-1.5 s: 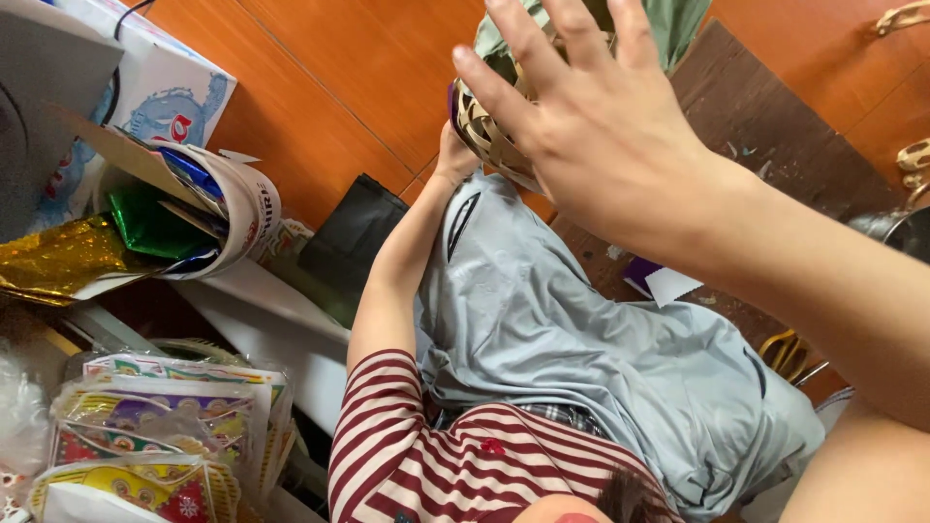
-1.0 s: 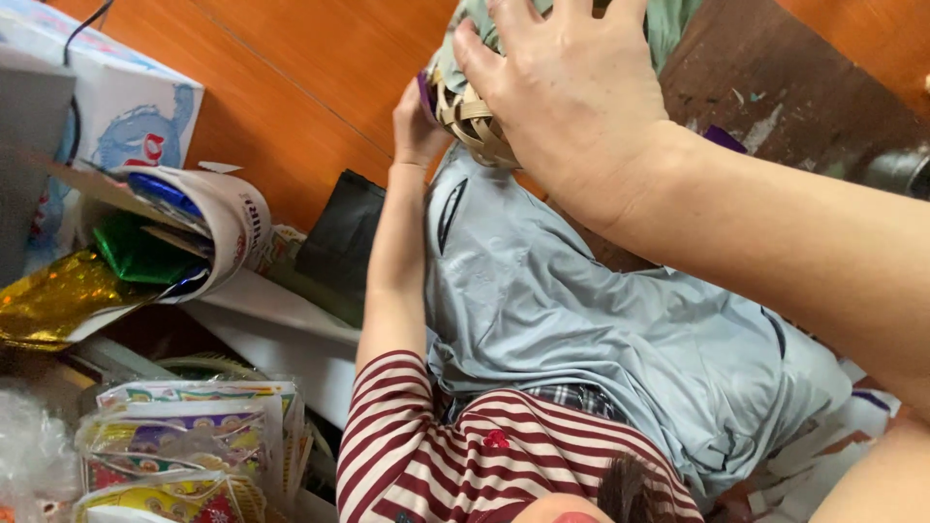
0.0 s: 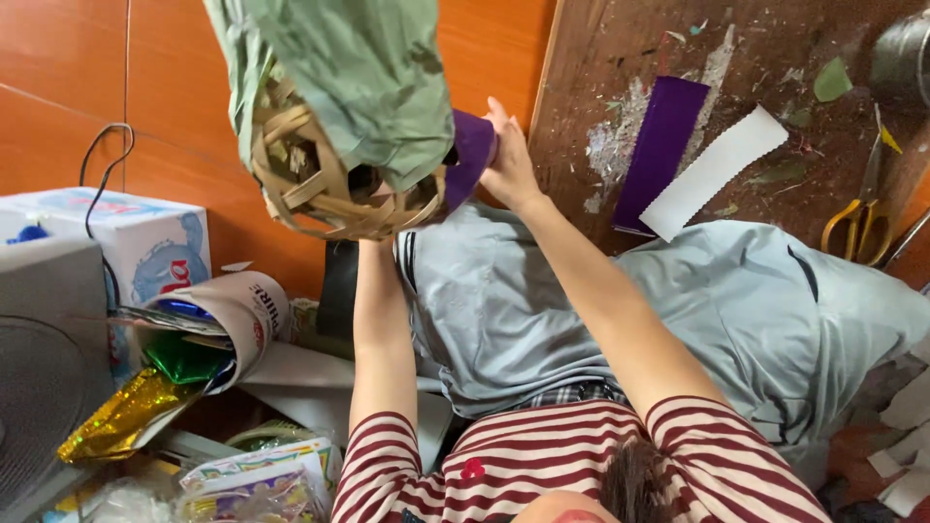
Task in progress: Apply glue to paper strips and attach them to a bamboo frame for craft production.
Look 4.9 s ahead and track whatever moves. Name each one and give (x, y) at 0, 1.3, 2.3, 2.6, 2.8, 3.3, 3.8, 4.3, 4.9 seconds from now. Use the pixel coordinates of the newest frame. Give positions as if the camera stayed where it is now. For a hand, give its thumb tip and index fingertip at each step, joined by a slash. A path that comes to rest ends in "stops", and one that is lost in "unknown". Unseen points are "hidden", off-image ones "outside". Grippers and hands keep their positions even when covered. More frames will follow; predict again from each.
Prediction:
woven bamboo animal frame with green and purple paper: (341, 102) (287, 5) stops
purple paper strip with white back: (712, 170) (665, 127) (572, 134) (538, 121) (542, 121) (544, 114) (547, 118) (548, 100) (540, 108)
thin glue applicator stick: hidden hidden hidden (924, 52) (929, 44) (862, 71) (563, 108) (592, 215) (595, 162)
left hand: (399, 151)/(392, 120) (563, 184)/(572, 177) (573, 184)/(578, 175) (545, 160)/(552, 153) (549, 159)/(555, 153) (547, 157)/(556, 153) (546, 166)/(554, 161) stops
right hand: (458, 165)/(488, 101) (634, 176)/(636, 171) (657, 108)/(651, 90) (847, 125)/(889, 99) (910, 100)/(925, 97) (836, 144)/(828, 133) (605, 147)/(590, 131) (626, 252)/(618, 240) (633, 223)/(623, 185)

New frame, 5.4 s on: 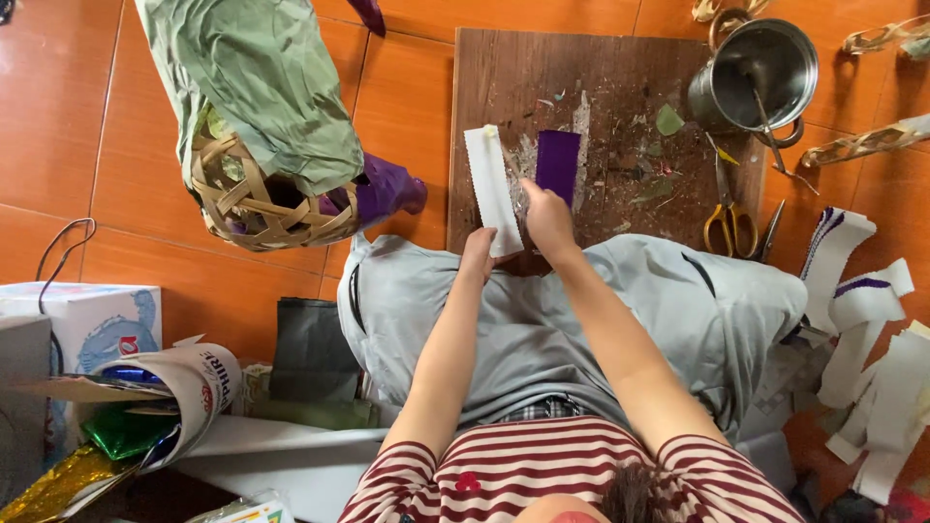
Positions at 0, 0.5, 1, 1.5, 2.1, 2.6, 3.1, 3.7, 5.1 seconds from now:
purple paper strip with white back: (493, 189) (493, 191) (484, 206) (452, 194) (280, 263) (269, 226) (278, 224) (311, 217) hidden
thin glue applicator stick: (509, 160) (496, 166) (726, 120) hidden hidden hidden hidden hidden hidden
left hand: (496, 226)/(504, 223) (499, 230)/(507, 225) (490, 264)/(491, 237) (497, 221)/(497, 206) (226, 293)/(213, 287) (157, 216)/(172, 203) (156, 198)/(174, 192) (189, 188)/(207, 164) (472, 227)/(483, 224)
right hand: (534, 202)/(520, 179) (525, 197)/(513, 181) (730, 147)/(715, 134) (554, 202)/(554, 165) (373, 229)/(365, 225) (311, 184)/(294, 173) (313, 172)/(315, 158) (319, 161)/(319, 115) (534, 267)/(533, 228)

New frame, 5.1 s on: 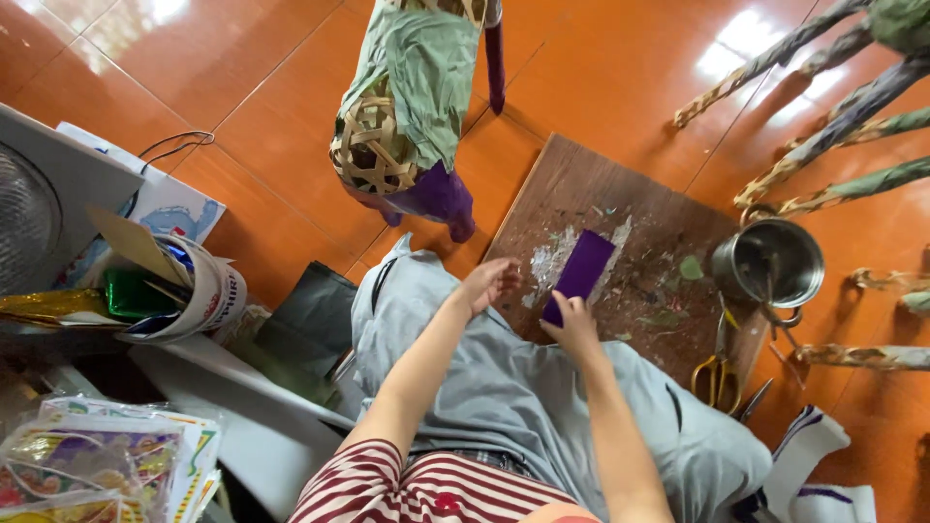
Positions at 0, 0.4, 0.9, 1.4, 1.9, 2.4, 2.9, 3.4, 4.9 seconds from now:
purple paper strip with white back: (580, 273) (580, 273) (591, 276) (587, 274) (585, 273) (583, 273) (588, 273) (589, 275) (599, 313)
left hand: (505, 262)/(515, 264) (513, 274)/(520, 277) (518, 285)/(525, 288) (516, 280)/(521, 283) (513, 282)/(519, 284) (511, 281)/(517, 283) (511, 281)/(517, 282) (512, 281)/(518, 284) (569, 310)/(575, 295)
right hand: (542, 323)/(555, 290) (560, 337)/(561, 290) (577, 323)/(566, 284) (573, 321)/(562, 282) (575, 321)/(560, 284) (575, 319)/(562, 282) (575, 319)/(564, 282) (577, 319)/(564, 283) (654, 297)/(672, 267)

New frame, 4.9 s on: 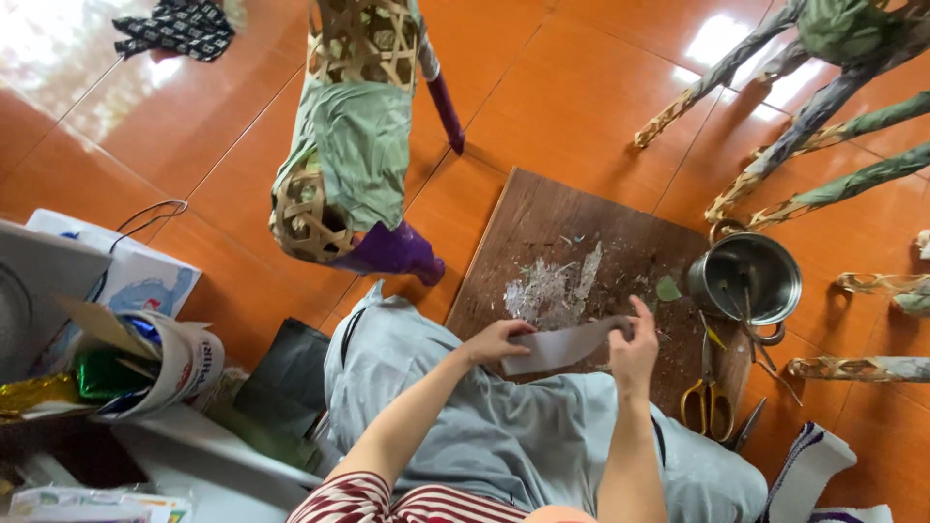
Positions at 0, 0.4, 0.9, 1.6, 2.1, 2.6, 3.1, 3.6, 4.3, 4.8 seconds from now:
purple paper strip with white back: (567, 346) (602, 330) (607, 329) (526, 299) (527, 295) stops
purple paper strip with white back: (567, 349) (601, 337) (607, 337) (600, 345) (603, 342) (607, 338) (596, 343) stops
left hand: (531, 350)/(538, 333) (551, 342)/(554, 332) (542, 333)/(548, 323) (497, 329)/(491, 297) (513, 334)/(507, 303) stops
right hand: (616, 332)/(632, 298) (667, 320)/(698, 298) (567, 335)/(569, 315) (553, 360)/(553, 337) (551, 356)/(550, 333) (544, 351)/(543, 329) (644, 294)/(651, 282) (736, 325)/(754, 322) (750, 332)/(762, 324) (753, 334)/(757, 328)

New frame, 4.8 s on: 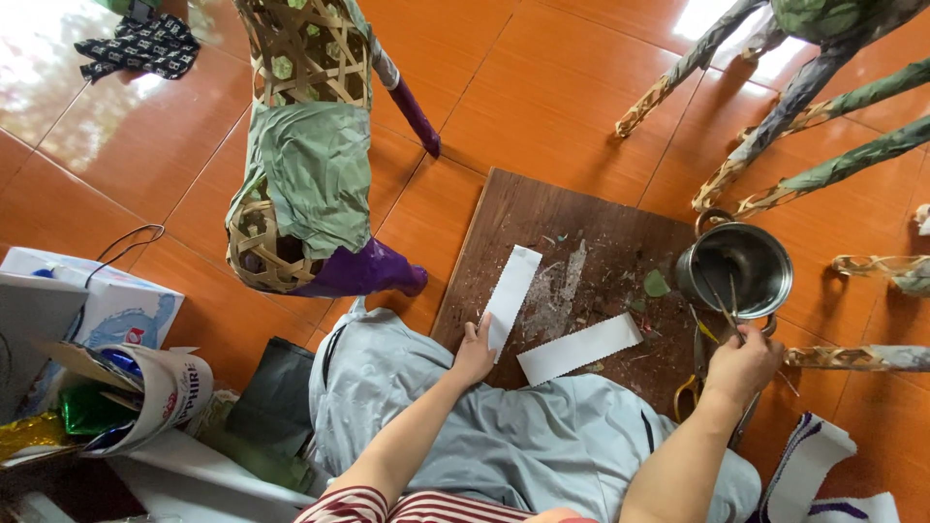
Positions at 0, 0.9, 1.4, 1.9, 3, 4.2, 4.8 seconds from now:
thin glue applicator stick: (725, 312) (713, 294) (710, 289) (711, 287) (723, 280) (669, 241) (558, 298)
right hand: (736, 336)/(740, 330) (725, 321)/(723, 310) (740, 318)/(731, 298) (743, 319)/(733, 300) (770, 311)/(742, 311) (684, 320)/(675, 289) (578, 353)/(565, 343)

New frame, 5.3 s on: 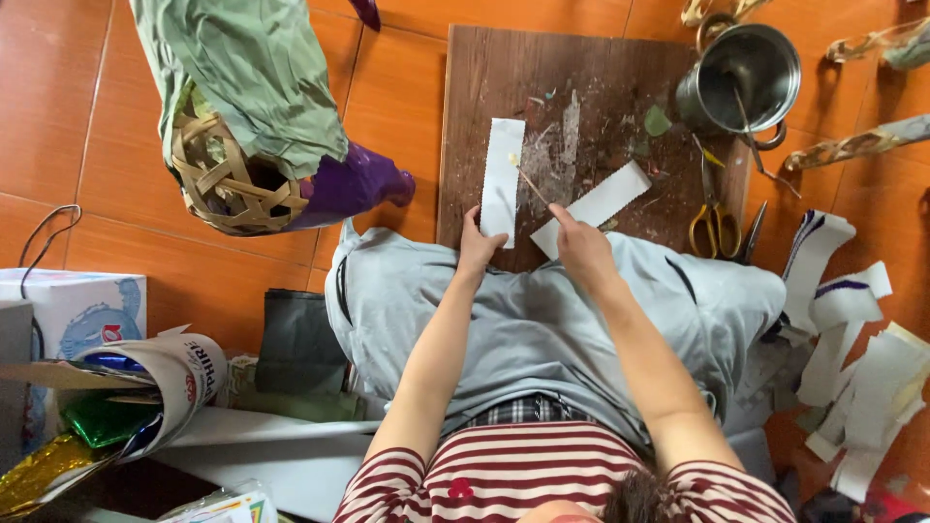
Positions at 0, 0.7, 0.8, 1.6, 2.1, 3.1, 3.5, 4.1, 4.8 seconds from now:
purple paper strip with white back: (501, 182) (497, 184) (497, 180) (499, 191) (504, 196) (505, 183) (512, 164) (495, 187) (277, 188)
thin glue applicator stick: (535, 189) (507, 222) (513, 190) (515, 260) (533, 286) (521, 162) (657, 91) hidden hidden
left hand: (507, 236)/(484, 204) (494, 227)/(503, 229) (488, 224)/(501, 231) (491, 224)/(502, 224) (495, 224)/(507, 223) (500, 225)/(511, 226) (497, 229)/(506, 207) (478, 217)/(472, 207) (156, 210)/(175, 190)
right hand: (564, 227)/(556, 204) (536, 254)/(525, 233) (542, 236)/(531, 209) (552, 296)/(541, 280) (567, 320)/(556, 303) (547, 198)/(537, 178) (637, 155)/(637, 133) (508, 209)/(510, 169) (328, 133)/(321, 134)

